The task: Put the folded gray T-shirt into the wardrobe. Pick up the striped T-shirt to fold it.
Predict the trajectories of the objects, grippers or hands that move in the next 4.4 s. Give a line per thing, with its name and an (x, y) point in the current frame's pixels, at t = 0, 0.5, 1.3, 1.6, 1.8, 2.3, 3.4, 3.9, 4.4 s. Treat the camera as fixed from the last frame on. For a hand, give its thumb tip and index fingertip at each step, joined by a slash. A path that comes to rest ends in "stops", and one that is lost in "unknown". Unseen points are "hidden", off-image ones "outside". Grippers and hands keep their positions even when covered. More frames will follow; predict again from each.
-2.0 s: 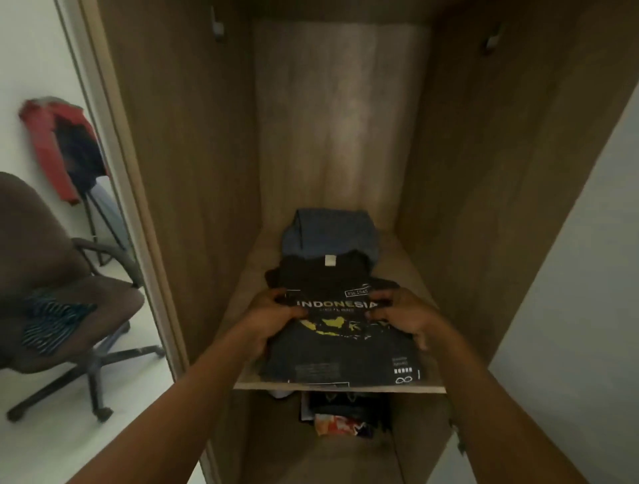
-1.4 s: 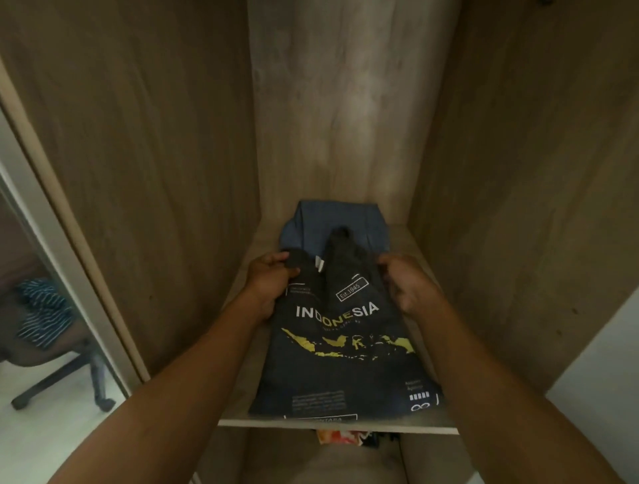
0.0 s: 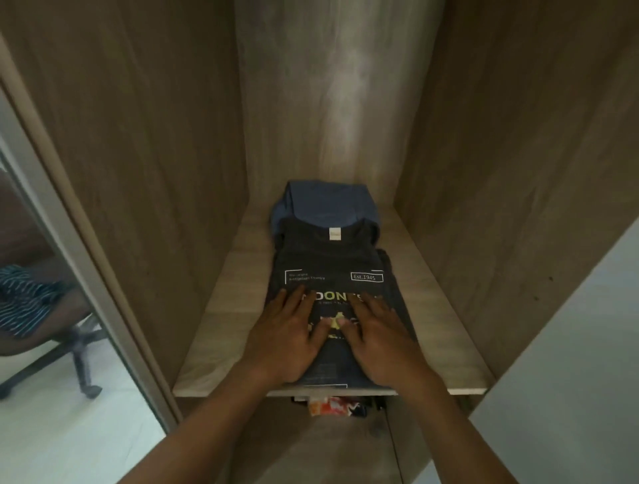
left hand: (331, 317)/(313, 288) (327, 345)/(307, 301) outside unknown
right hand: (343, 316)/(351, 291) (358, 337)/(360, 327) outside unknown

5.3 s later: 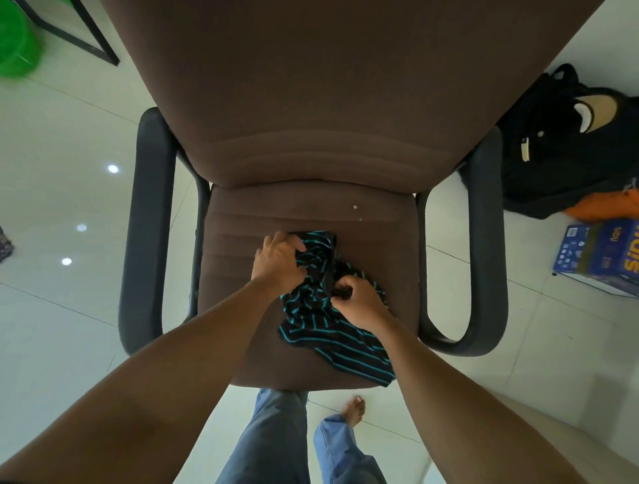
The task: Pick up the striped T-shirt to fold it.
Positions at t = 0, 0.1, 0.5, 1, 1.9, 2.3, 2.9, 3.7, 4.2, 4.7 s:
left hand: (304, 268)/(304, 247) (314, 268)/(314, 260) (310, 270)/(310, 261) (292, 242)/(286, 256) unknown
right hand: (330, 298)/(332, 294) (330, 285)/(330, 283) (338, 259)/(320, 264) (322, 260)/(317, 245) unknown

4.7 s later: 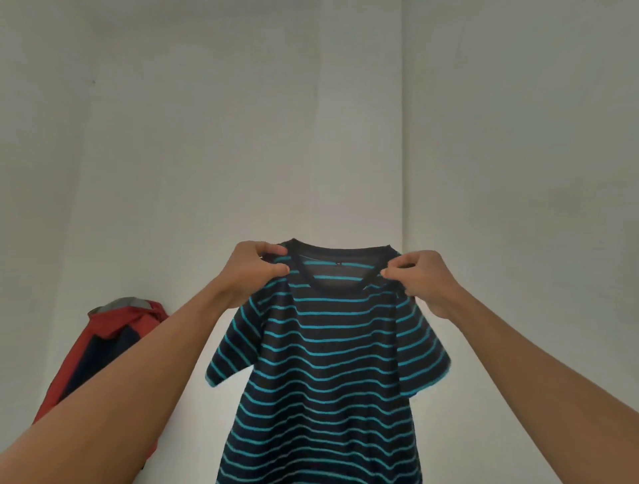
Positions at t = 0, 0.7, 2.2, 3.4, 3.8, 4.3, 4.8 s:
black and teal striped T-shirt: (327, 369) (340, 356) (347, 380) outside outside outside outside
left hand: (289, 270)/(288, 255) (303, 242)/(289, 219) (307, 264)/(308, 245) (302, 437)/(311, 445) outside outside outside
right hand: (381, 273)/(385, 271) (381, 237)/(402, 228) (383, 258)/(379, 244) (341, 435)/(330, 442) outside outside outside

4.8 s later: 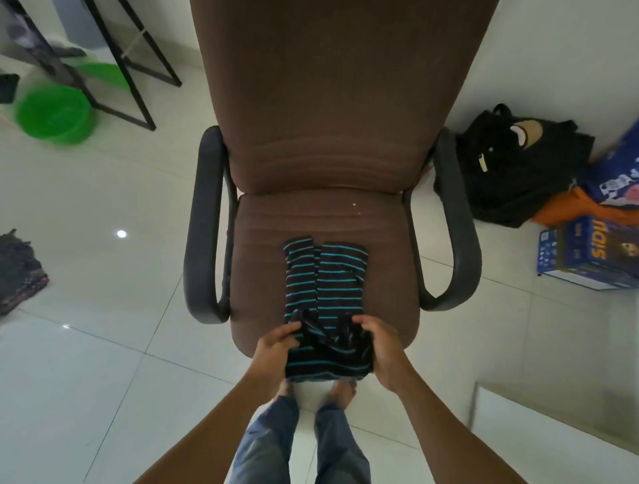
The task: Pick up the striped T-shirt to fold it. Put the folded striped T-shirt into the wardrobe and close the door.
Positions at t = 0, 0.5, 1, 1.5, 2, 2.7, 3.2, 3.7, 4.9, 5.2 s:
black and teal striped T-shirt: (326, 317) (323, 293) (325, 288) (325, 287) (323, 304) (324, 302) (325, 299) (327, 300) outside outside
left hand: (295, 344)/(301, 328) (294, 277)/(293, 255) (293, 263)/(294, 240) (291, 317)/(287, 320) (288, 328)/(286, 332) (291, 258)/(287, 257) (298, 267)/(284, 266) (309, 322)/(299, 310) outside/(364, 426) outside
right hand: (359, 324)/(348, 321) (354, 265)/(354, 245) (353, 258)/(362, 233) (356, 318)/(359, 321) (355, 328)/(363, 325) (357, 263)/(357, 268) (358, 271)/(367, 272) (340, 315)/(358, 302) outside/(469, 464) outside

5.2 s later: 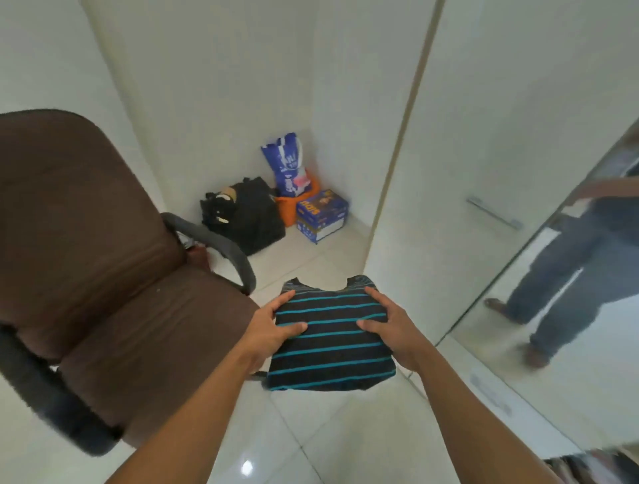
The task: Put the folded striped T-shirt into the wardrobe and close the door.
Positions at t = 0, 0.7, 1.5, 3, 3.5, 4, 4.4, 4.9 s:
black and teal striped T-shirt: (330, 336) outside outside outside outside stops
left hand: (308, 325)/(298, 291) outside outside outside outside unknown
right hand: (358, 322)/(362, 293) outside outside outside outside unknown

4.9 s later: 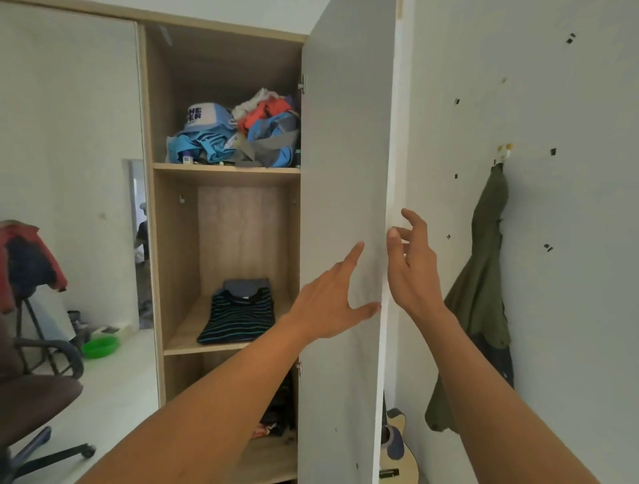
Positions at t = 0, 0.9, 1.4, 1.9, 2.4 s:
white wardrobe door: (346, 259) (247, 272) (263, 281) (261, 303) (260, 296)
left hand: (384, 302)/(361, 239) (196, 306)/(158, 235) (196, 363)/(180, 306) (199, 353)/(185, 302) (197, 356)/(184, 305)
right hand: (392, 228)/(399, 209) (223, 284)/(238, 261) (222, 343)/(244, 300) (223, 356)/(244, 313) (224, 355)/(241, 313)

